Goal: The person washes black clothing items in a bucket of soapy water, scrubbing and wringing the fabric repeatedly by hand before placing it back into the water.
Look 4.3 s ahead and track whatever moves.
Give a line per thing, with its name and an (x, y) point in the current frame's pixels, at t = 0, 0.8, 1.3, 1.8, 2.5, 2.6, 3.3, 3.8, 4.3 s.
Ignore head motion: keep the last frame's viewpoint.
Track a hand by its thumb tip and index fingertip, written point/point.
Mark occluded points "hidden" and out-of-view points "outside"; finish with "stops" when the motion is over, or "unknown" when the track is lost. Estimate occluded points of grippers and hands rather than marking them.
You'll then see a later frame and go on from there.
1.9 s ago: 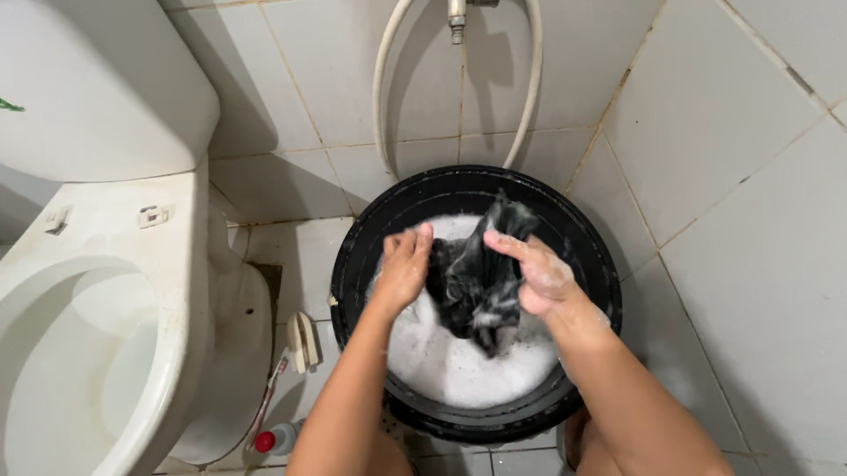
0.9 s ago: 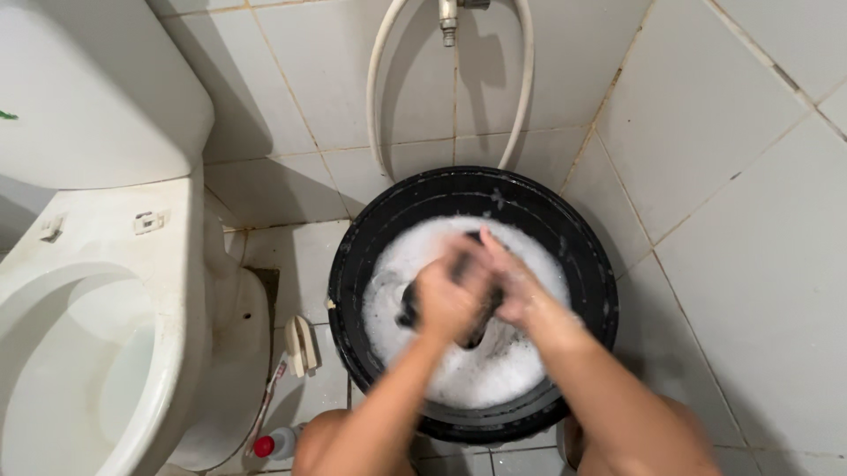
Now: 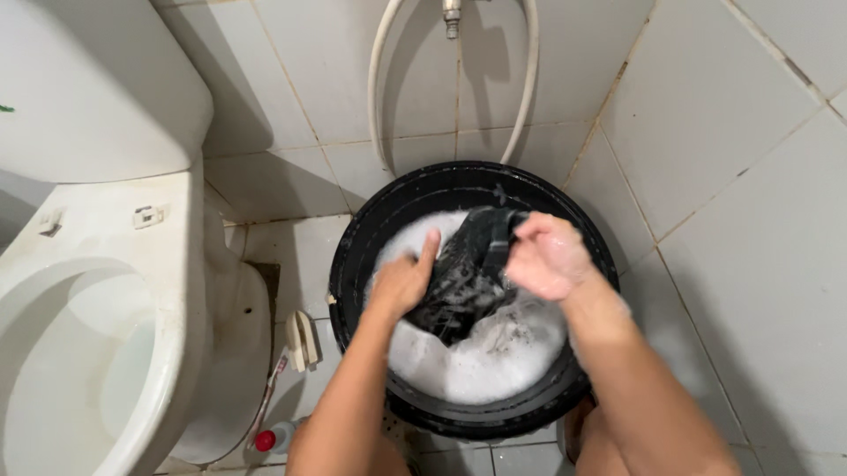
black garment: (466, 275) (440, 284) (483, 254) (482, 294) (508, 250) (491, 247) (477, 278) (466, 250) (531, 245)
left hand: (434, 237)/(415, 270) (448, 278)/(432, 224) (464, 240)/(459, 222) (490, 272)/(478, 272) (440, 259)/(435, 236) (415, 228)/(414, 214) (491, 256)/(485, 264) (430, 225)/(399, 195) (467, 291)/(464, 276)
right hand: (512, 231)/(485, 224) (489, 272)/(467, 244) (508, 224)/(478, 231) (476, 268)/(462, 269) (569, 193)/(525, 203) (567, 189)/(517, 210) (485, 244)/(468, 251) (494, 258)/(481, 234) (618, 206)/(555, 187)

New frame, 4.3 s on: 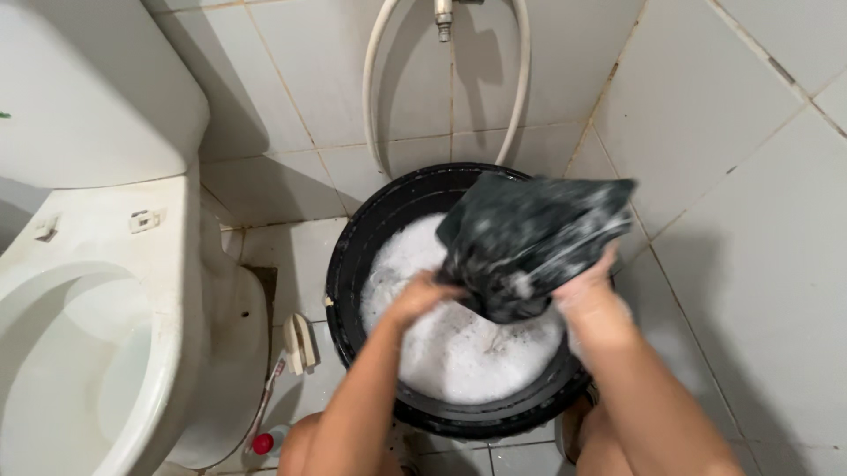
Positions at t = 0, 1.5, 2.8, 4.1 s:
black garment: (527, 243) (507, 262) (477, 254) (426, 263)
left hand: (464, 290)/(461, 276) (460, 292)/(451, 264) (413, 236)/(417, 240) (411, 254)/(413, 252)
right hand: (611, 203)/(550, 186) (545, 219)/(521, 217) (514, 206)/(476, 210) (465, 263)/(448, 246)

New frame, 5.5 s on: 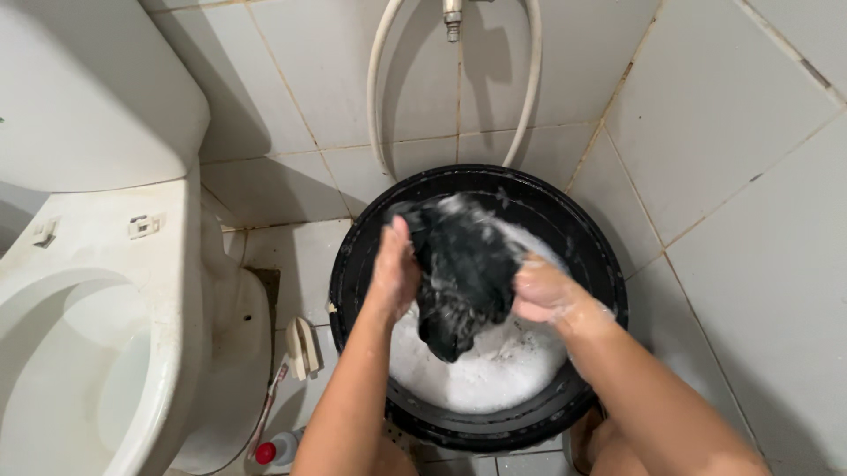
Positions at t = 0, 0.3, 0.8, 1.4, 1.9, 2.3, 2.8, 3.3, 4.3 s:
black garment: (458, 268) (517, 243) (491, 274) (454, 283) (484, 259) (521, 245) (484, 261) (462, 268) (482, 260)
left hand: (405, 226)/(411, 218) (498, 309)/(489, 279) (480, 256)/(473, 234) (412, 221)/(407, 237) (441, 330)/(428, 276) (449, 297)/(444, 278) (510, 285)/(505, 252) (436, 238)/(421, 230) (495, 288)/(484, 264)
right hand: (484, 264)/(466, 255) (547, 203)/(512, 203) (511, 242)/(479, 248) (463, 258)/(446, 258) (485, 243)/(471, 236) (589, 191)/(542, 190) (500, 235)/(485, 242) (476, 237)/(459, 242) (523, 225)/(485, 218)

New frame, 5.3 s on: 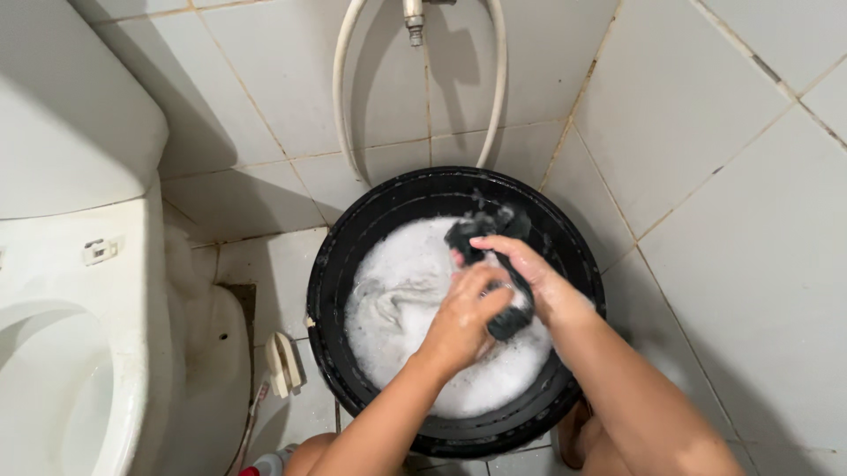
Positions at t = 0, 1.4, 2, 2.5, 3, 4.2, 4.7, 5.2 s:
black garment: (495, 271) (433, 252) (435, 267) (430, 257) (448, 271) (472, 283) (462, 271) (450, 286)
left hand: (494, 322)/(508, 300) (406, 264)/(409, 241) (430, 258)/(436, 253) (332, 234)/(352, 226) (423, 243)/(388, 234) (404, 270)/(400, 263) (414, 243)/(406, 229) (380, 221)/(401, 240)
right hand: (475, 242)/(459, 249) (487, 225)/(464, 249) (455, 261)/(454, 249) (508, 228)/(509, 209) (468, 230)/(447, 245) (516, 227)/(510, 218) (500, 212)/(481, 237) (478, 242)/(475, 241)

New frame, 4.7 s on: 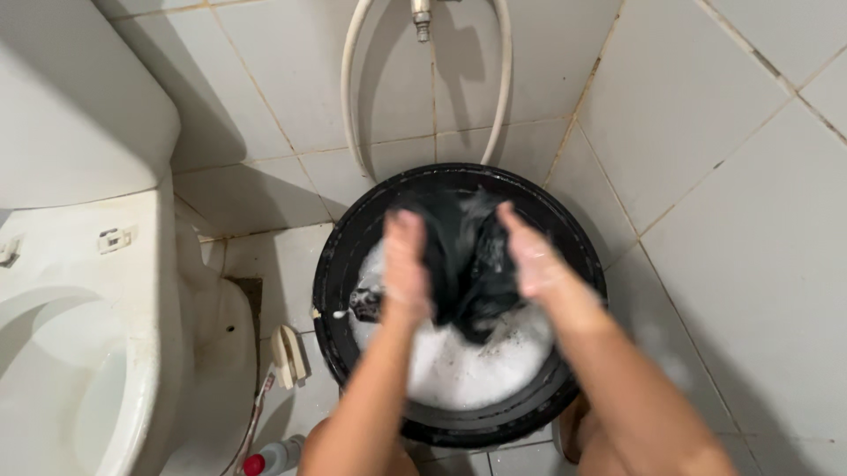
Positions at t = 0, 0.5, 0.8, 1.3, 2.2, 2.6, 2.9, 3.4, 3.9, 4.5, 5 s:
black garment: (466, 264) (454, 279) (436, 276) (421, 255) (461, 255) (443, 263) (443, 286) (452, 275) (462, 266) (449, 298) (425, 283)
left hand: (419, 236)/(411, 223) (387, 214)/(406, 233) (408, 208)/(440, 221) (377, 201)/(414, 204) (441, 273)/(434, 250) (393, 207)/(391, 202) (449, 246)/(442, 240) (432, 235)/(417, 228) (394, 243)/(402, 220) (453, 245)/(452, 252) (402, 209)/(366, 213)
right hand: (504, 208)/(485, 232) (481, 237)/(479, 237) (476, 238)/(464, 242) (438, 266)/(435, 247) (491, 207)/(454, 227) (479, 222)/(445, 249) (462, 259)/(442, 258) (468, 224)/(447, 235) (525, 188)/(483, 208) (461, 252)/(443, 263) (458, 316)/(475, 305)

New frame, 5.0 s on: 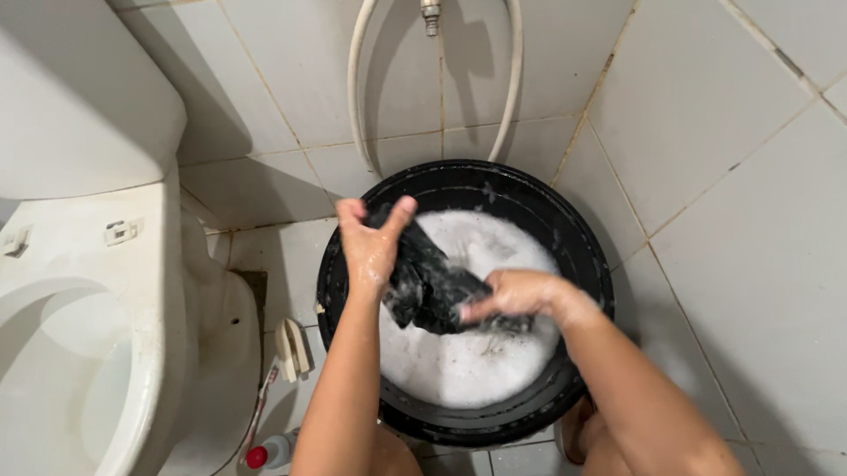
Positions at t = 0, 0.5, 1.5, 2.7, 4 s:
black garment: (431, 280) (497, 232) (453, 261) (460, 288) (455, 282)
left hand: (410, 205)/(374, 207) (469, 263)/(466, 256) (415, 219)/(419, 221) (448, 235)/(450, 251) (418, 214)/(416, 238)
right hand: (465, 314)/(481, 303) (540, 186)/(495, 189) (478, 225)/(457, 228) (468, 248)/(451, 252) (461, 239)/(443, 249)

